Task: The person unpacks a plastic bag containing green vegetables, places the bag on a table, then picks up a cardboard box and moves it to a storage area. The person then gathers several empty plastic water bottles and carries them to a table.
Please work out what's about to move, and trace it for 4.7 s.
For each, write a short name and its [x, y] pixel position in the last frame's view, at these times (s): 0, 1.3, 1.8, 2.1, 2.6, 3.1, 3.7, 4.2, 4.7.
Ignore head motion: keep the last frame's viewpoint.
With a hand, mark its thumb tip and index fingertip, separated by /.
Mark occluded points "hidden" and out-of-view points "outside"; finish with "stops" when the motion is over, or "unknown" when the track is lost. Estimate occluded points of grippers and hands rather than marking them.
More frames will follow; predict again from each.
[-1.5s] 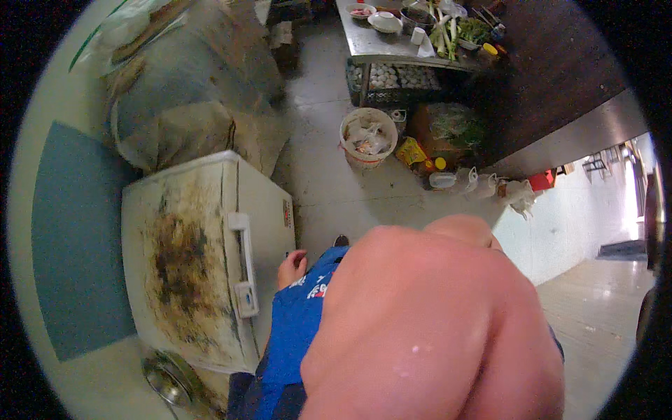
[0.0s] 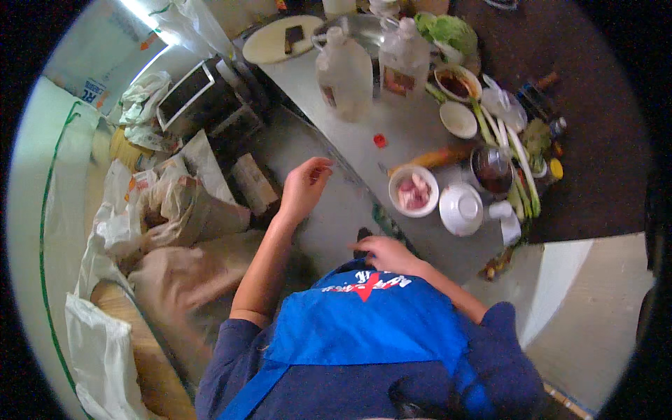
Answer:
clear plastic jug with brown label: [403, 65] [372, 33] [409, 61] [425, 66] [432, 289] [449, 363] [464, 372] [507, 378] [515, 361]
left hand: [330, 177]/[332, 169] [326, 89]/[339, 54] [339, 87]/[347, 69] [343, 59]/[343, 60] [359, 23]/[362, 30] [392, 80]/[393, 63] [439, 296]/[443, 297] [460, 305]/[459, 303] [450, 286]/[451, 275]
right hand: [362, 263]/[355, 252] [406, 40]/[417, 27] [461, 39]/[466, 45] [520, 33]/[530, 40] [484, 379]/[512, 371] [463, 392]/[468, 393] [462, 393]/[464, 392] [492, 391]/[491, 389] [505, 377]/[500, 376]

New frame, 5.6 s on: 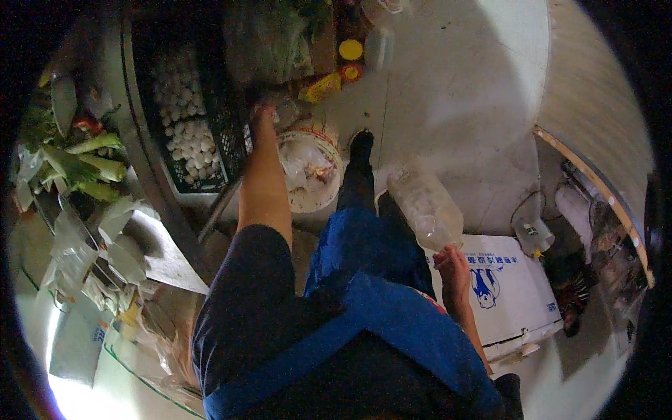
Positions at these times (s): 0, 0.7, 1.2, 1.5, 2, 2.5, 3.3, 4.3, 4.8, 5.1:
clear plastic jug with brown label: [426, 206] [506, 173] [548, 133] [550, 116] [542, 95] [556, 101] hidden hidden hidden hidden
clear plastic jug with red and yellow label: [286, 109] [489, 107] [521, 77] [504, 99] [499, 100] [497, 76] outside hidden hidden hidden
clear plastic jug with red and yellow label: [385, 10] [385, 10] [385, 10] [415, 8] [514, 33] [531, 42] [585, 34] hidden hidden hidden
left hand: [277, 104]/[265, 103] [481, 206]/[495, 199] [373, 25]/[351, 27] [417, 27]/[412, 30] [502, 60]/[502, 55] outside [568, 38]/[580, 37] unknown
right hand: [452, 249]/[445, 247] [501, 180]/[490, 183] [557, 145]/[550, 143] [548, 140]/[544, 140] [528, 100]/[518, 113] [548, 104]/[538, 102] [571, 58]/[572, 55] unknown

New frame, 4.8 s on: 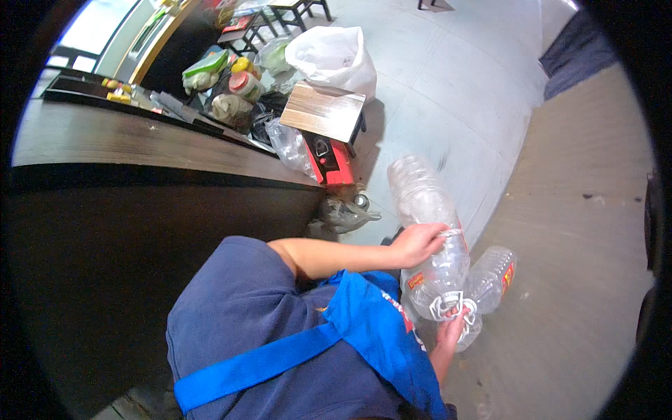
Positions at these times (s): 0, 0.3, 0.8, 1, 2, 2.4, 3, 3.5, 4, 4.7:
clear plastic jug with brown label: [468, 330] [518, 257] [534, 130] [546, 87] hidden hidden hidden hidden hidden hidden
clear plastic jug with red and yellow label: [419, 290] hidden hidden hidden [509, 13] outside outside outside hidden hidden
clear plastic jug with red and yellow label: [489, 279] [510, 195] hidden hidden hidden hidden hidden hidden hidden hidden
ribbed clear plastic jug with white label: [445, 268] [431, 193] [442, 115] [458, 84] outside outside outside hidden hidden hidden
clear plastic jug with gold label: [420, 195] [447, 142] [466, 74] [479, 46] [521, 1] outside outside outside hidden hidden
left hand: [440, 239]/[444, 228] [491, 216]/[490, 208] [515, 126]/[513, 118] [517, 73]/[520, 64] [406, 30]/[406, 31] outside outside unknown
right hand: [470, 307]/[460, 302] [499, 235]/[487, 234] [523, 113]/[509, 118] [522, 73]/[514, 80] [535, 5]/[536, 7] outside outside unknown

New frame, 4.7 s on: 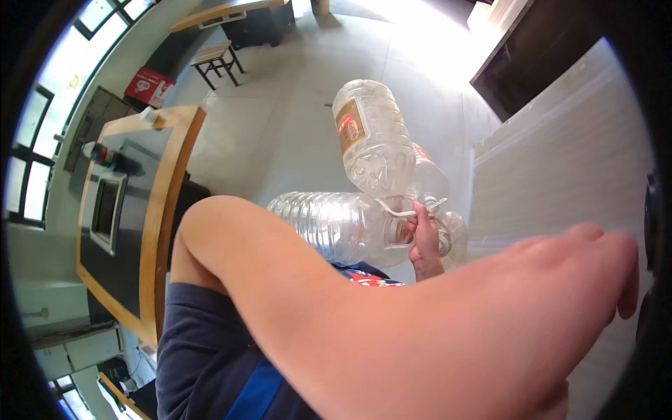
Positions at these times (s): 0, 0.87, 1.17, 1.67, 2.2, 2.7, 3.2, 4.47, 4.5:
clear plastic jug with brown label: [452, 237] [465, 45] [443, 18] outside outside outside outside outside outside
clear plastic jug with red and yellow label: hidden [427, 40] hidden hidden hidden outside outside hidden hidden
clear plastic jug with red and yellow label: [426, 178] [456, 29] [434, 9] outside outside outside outside outside outside
ribbed clear plastic jug with white label: [331, 227] [403, 25] [390, 10] outside outside outside outside outside outside
clear plastic jug with gold label: [373, 139] [431, 16] outside outside outside outside outside outside outside
left hand: outside/[543, 376] [363, 41]/[365, 40] [332, 49]/[332, 51] [352, 6]/[354, 6] [335, 3]/[336, 4] outside outside outside outside
right hand: [415, 206]/[416, 216] [441, 30]/[439, 32] [426, 11]/[426, 13] outside outside outside outside outside outside

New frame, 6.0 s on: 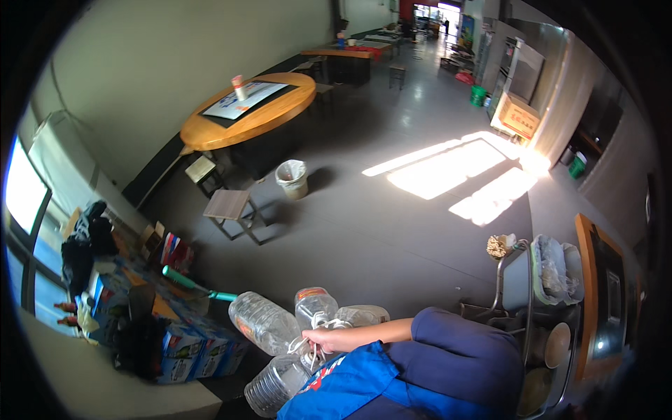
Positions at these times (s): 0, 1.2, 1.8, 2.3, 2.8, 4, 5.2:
clear plastic jug with brown label: [362, 318] [460, 256] [511, 206] [555, 196] hidden [607, 233] hidden
clear plastic jug with red and yellow label: [316, 309] [464, 216] [520, 188] [566, 198] [559, 172] [620, 239] hidden
ribbed clear plastic jug with white label: [277, 384] [391, 211] [474, 158] [528, 158] [532, 152] [598, 213] hidden
clear plastic jug with gold label: [265, 322] [433, 188] [514, 156] [563, 165] [557, 152] [617, 222] hidden
left hand: outside [301, 248]/[300, 250] [380, 211]/[379, 210] [448, 179]/[448, 177] [487, 165]/[487, 169] [592, 203]/[591, 214] unknown
right hand: [301, 336]/[306, 343] [439, 216]/[436, 222] [509, 181]/[507, 182] [556, 185]/[555, 186] [548, 158]/[547, 158] [607, 229]/[607, 230] unknown

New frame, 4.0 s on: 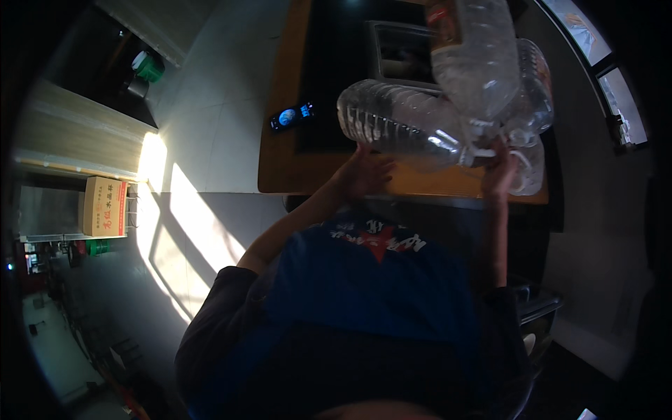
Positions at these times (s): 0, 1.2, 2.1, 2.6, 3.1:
clear plastic jug with brown label: [525, 166] outside [528, 29] [539, 37] [522, 29]
clear plastic jug with red and yellow label: [530, 89] outside [517, 21] stops
ribbed clear plastic jug with white label: [404, 124] outside [504, 14] [510, 22] [493, 16]
clear plastic jug with gold label: [475, 58] outside [465, 41] stops
left hand: [360, 143]/[386, 146] outside [506, 16]/[499, 10] [513, 24]/[505, 19] [496, 17]/[487, 13]
right hand: [502, 142]/[497, 136] [487, 1]/[486, 0] [522, 30]/[521, 31] [540, 43]/[541, 44] [526, 37]/[526, 38]

